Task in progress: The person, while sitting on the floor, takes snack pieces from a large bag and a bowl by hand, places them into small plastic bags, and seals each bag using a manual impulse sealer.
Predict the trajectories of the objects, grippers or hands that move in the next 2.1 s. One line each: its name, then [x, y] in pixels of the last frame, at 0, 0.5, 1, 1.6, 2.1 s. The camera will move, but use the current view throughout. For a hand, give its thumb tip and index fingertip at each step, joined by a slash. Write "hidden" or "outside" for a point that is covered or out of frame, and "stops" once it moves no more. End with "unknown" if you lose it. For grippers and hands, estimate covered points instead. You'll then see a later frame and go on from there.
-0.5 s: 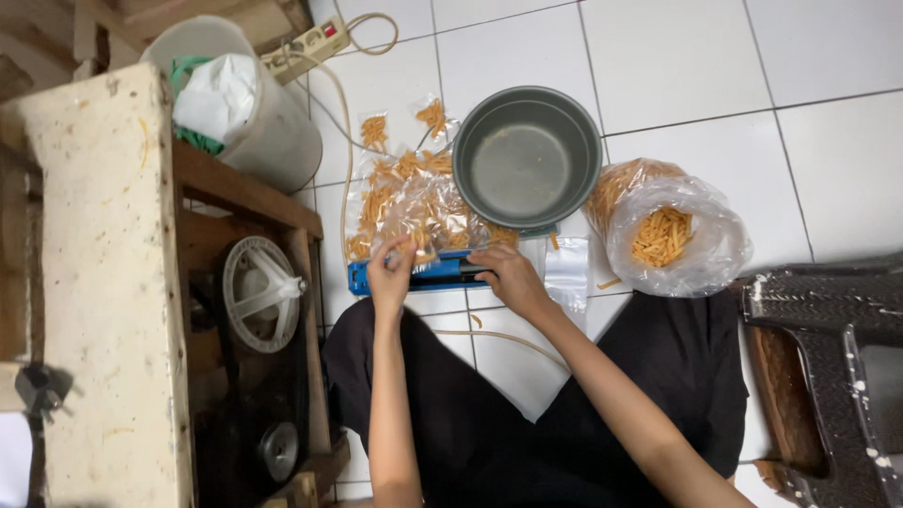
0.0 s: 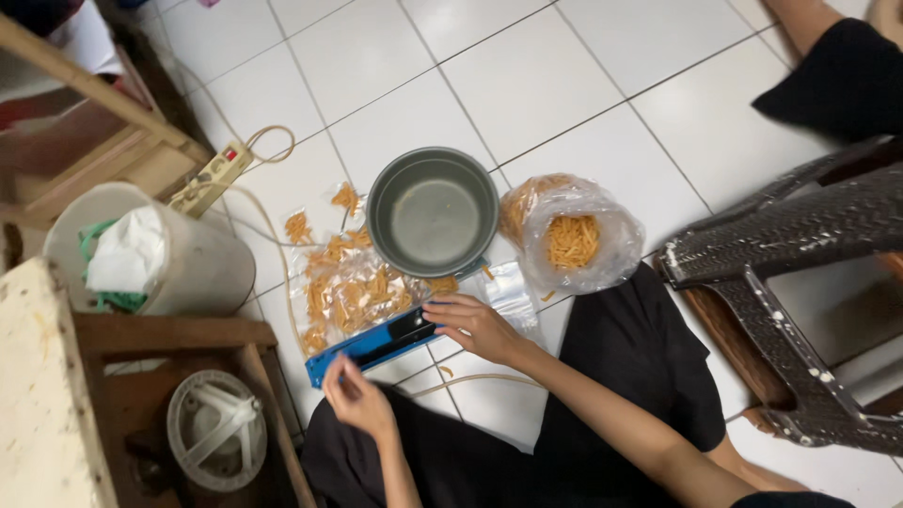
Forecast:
handful of orange snack sticks: hidden hidden hidden [559, 233] [505, 226]
left hand: [345, 366]/[343, 360] [412, 394]/[414, 384] [417, 389]/[418, 381] [421, 387]/[423, 379] [423, 386]/[425, 377]
right hand: [437, 331]/[424, 314] [561, 253]/[548, 245] [564, 261]/[543, 250] [563, 245]/[552, 234] [508, 241]/[497, 220]

